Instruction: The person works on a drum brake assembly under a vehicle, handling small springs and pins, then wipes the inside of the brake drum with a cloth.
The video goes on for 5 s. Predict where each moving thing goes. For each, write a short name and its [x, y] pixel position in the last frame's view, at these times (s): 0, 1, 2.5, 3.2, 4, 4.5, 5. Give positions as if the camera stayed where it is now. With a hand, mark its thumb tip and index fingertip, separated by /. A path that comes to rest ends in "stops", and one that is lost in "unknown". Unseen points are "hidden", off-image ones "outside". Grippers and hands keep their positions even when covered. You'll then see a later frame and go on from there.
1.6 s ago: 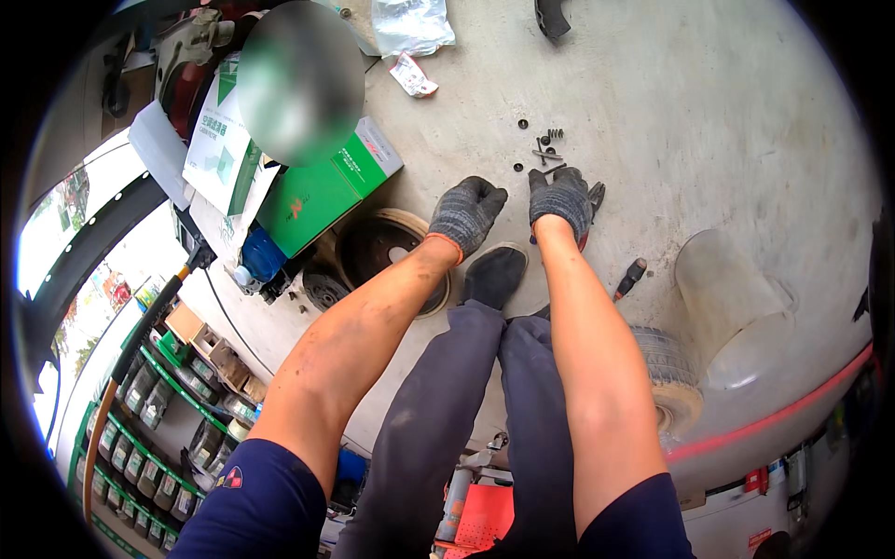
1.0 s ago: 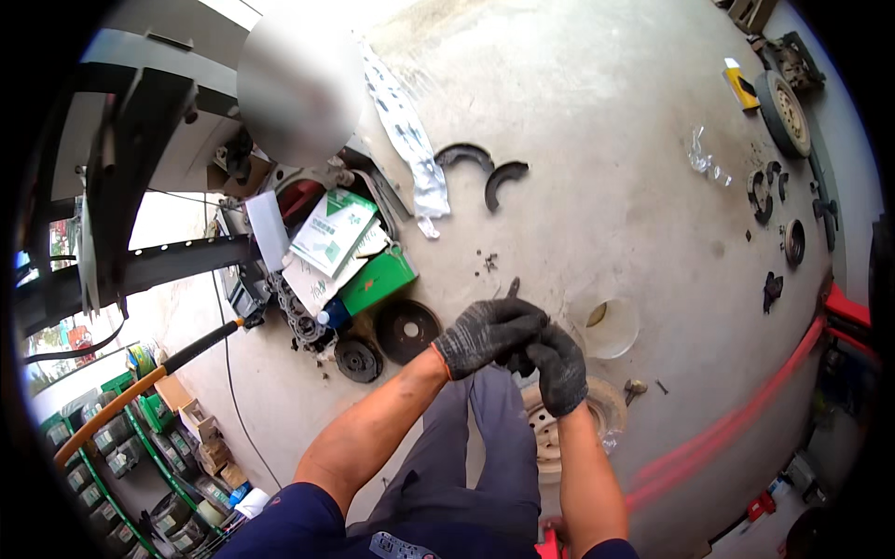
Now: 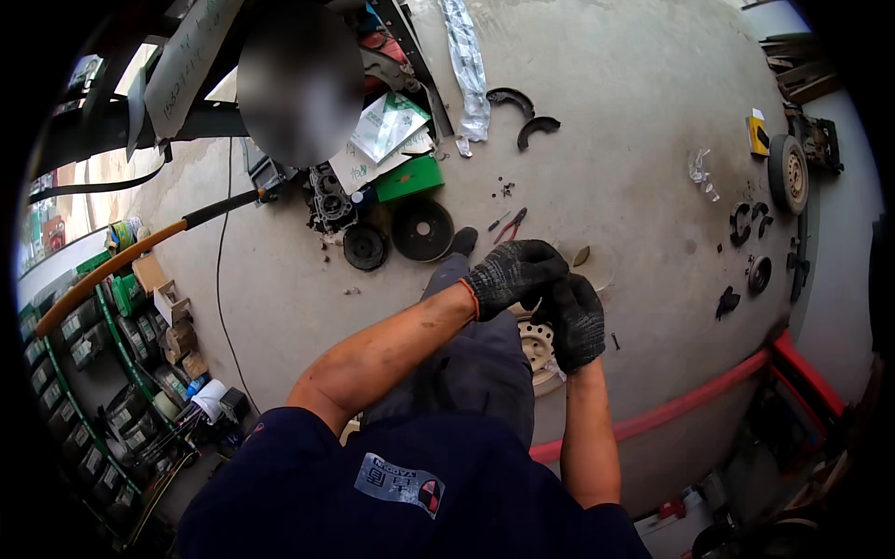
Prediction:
thin metal hold-down pin: hidden hidden [740, 481] outside hidden hidden hidden
left hand: [562, 267]/[560, 277] [501, 186]/[499, 181] [757, 451]/[759, 459] outside [715, 537]/[717, 519] [718, 530]/[722, 521] outside
right hand: [561, 280]/[548, 287] [498, 212]/[500, 211] [725, 480]/[730, 472] outside unknown

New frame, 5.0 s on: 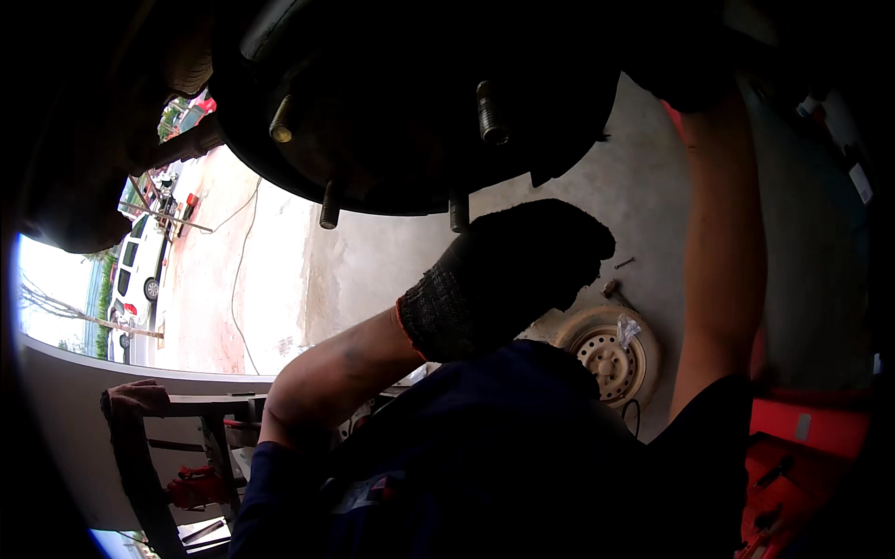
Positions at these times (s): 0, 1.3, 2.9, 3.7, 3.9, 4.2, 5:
left hand: [577, 276]/[599, 249] [553, 308]/[581, 288] [591, 318]/[603, 284] [600, 263]/[614, 230] [606, 287]/[616, 247] [606, 304]/[625, 270] [596, 304]/[609, 243]
right hand: outside outside [595, 326]/[619, 303] [600, 112]/[603, 75] [602, 106]/[614, 73] [588, 118]/[615, 78] [601, 305]/[612, 267]

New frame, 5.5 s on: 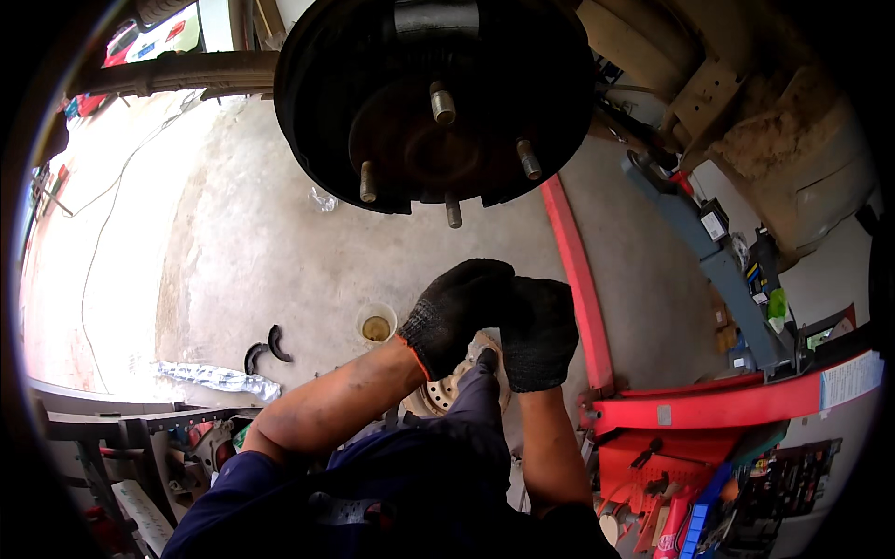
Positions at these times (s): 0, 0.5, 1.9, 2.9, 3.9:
left hand: [498, 298]/[509, 275] [504, 280]/[513, 275] [542, 204]/[547, 186] [547, 219]/[555, 198] [523, 209]/[518, 192]
right hand: [504, 296]/[516, 281] [507, 300]/[527, 271] [560, 176]/[569, 156] [577, 198]/[592, 175] [591, 172]/[572, 139]

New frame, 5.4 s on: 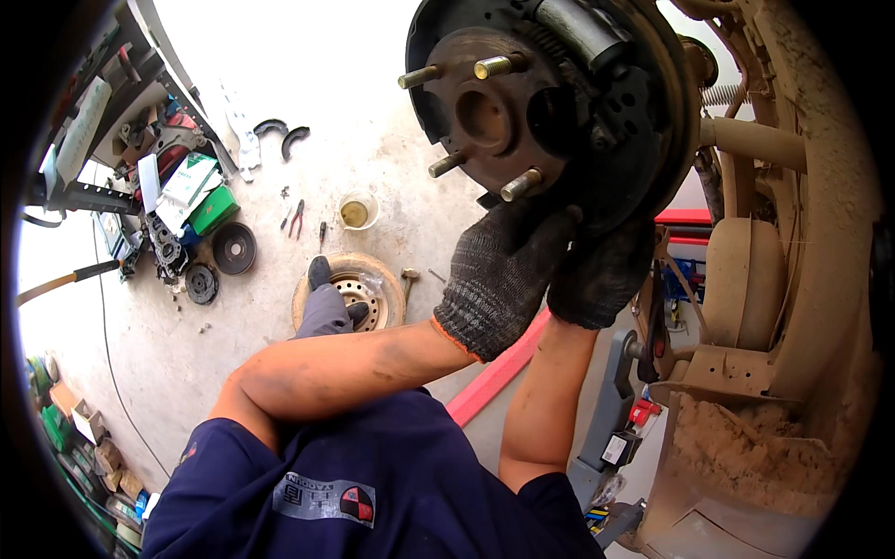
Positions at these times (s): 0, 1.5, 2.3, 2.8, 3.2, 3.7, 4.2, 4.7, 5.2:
left hand: [568, 223]/[569, 215] [544, 193]/[546, 171] [539, 258]/[572, 227] [560, 216]/[561, 190] [567, 231]/[562, 202] [452, 256]/[455, 240] [462, 255]/[482, 229] [452, 283]/[456, 265] [479, 295]/[503, 266]
right hand: [582, 208]/[617, 191] [583, 199]/[596, 170] [608, 215]/[602, 187] [616, 213]/[605, 181] [587, 208]/[590, 185] [600, 224]/[610, 194] [603, 222]/[610, 193] [622, 223]/[620, 198] [616, 224]/[615, 191]

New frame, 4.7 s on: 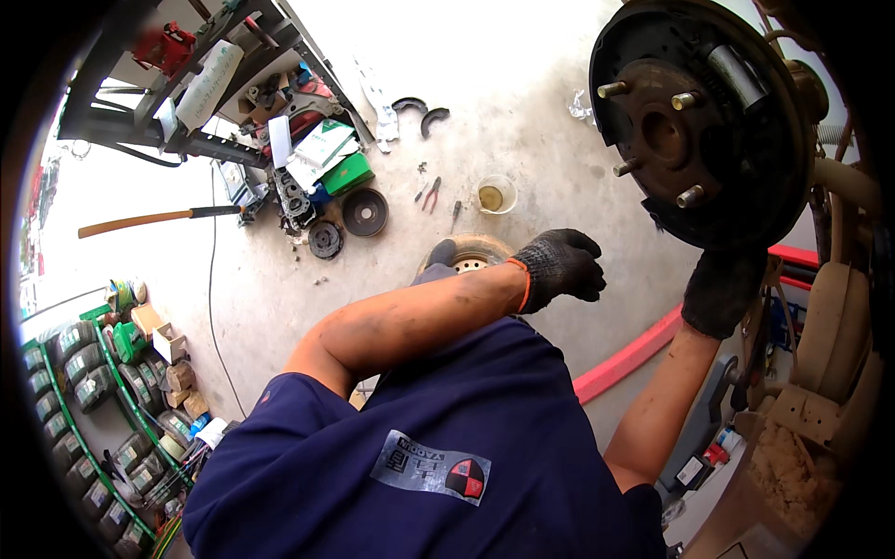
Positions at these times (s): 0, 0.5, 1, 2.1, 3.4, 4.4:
left hand: [600, 272]/[603, 257] [636, 281]/[656, 261] [678, 240]/[676, 230] [687, 248]/[703, 225] [687, 242]/[696, 211] [695, 247]/[705, 212]
right hand: [746, 245]/[746, 221] [742, 244]/[744, 214] [717, 234]/[731, 212] [717, 233]/[728, 211] [717, 236]/[735, 214] [735, 240]/[742, 218]

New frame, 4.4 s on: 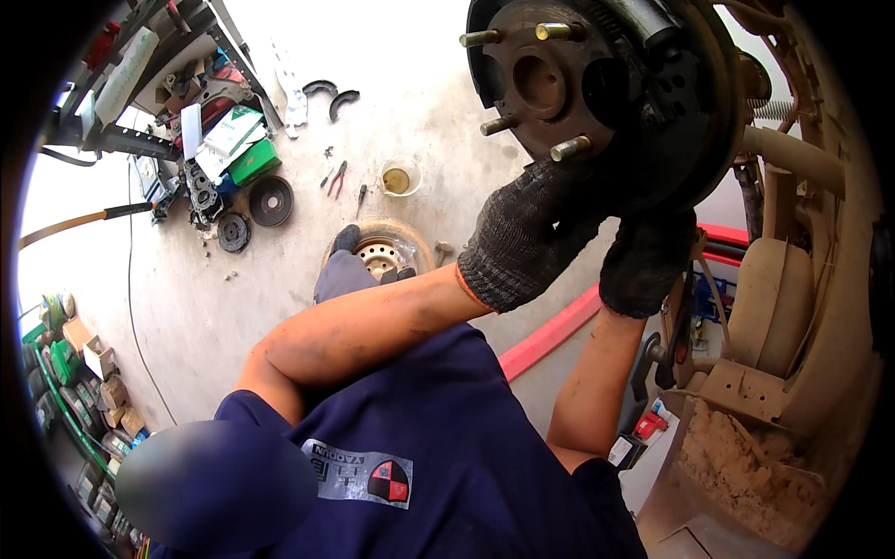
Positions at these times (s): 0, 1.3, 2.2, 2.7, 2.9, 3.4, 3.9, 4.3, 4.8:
needle-nose pliers with dark red handles: [675, 333] [675, 333] [680, 326] [617, 359] [606, 344] [602, 327] [563, 349] [524, 314] [515, 328]
small round spring retainer cap: hidden hidden hidden hidden hidden hidden [547, 213] [445, 204] [513, 247]
left hand: [593, 216]/[604, 176] [596, 209]/[612, 173] [576, 212]/[588, 180] [582, 219]/[594, 169] [578, 221]/[586, 160] [576, 219]/[588, 185] [518, 256]/[535, 230] [437, 179]/[480, 185] [496, 234]/[528, 219]
right hand: [648, 210]/[656, 186] [637, 201]/[652, 178] [663, 338]/[689, 312] [588, 374]/[599, 372] [578, 365]/[585, 361] [575, 354]/[580, 350] [533, 357]/[541, 356] [498, 338]/[501, 331] [488, 361]/[495, 348]

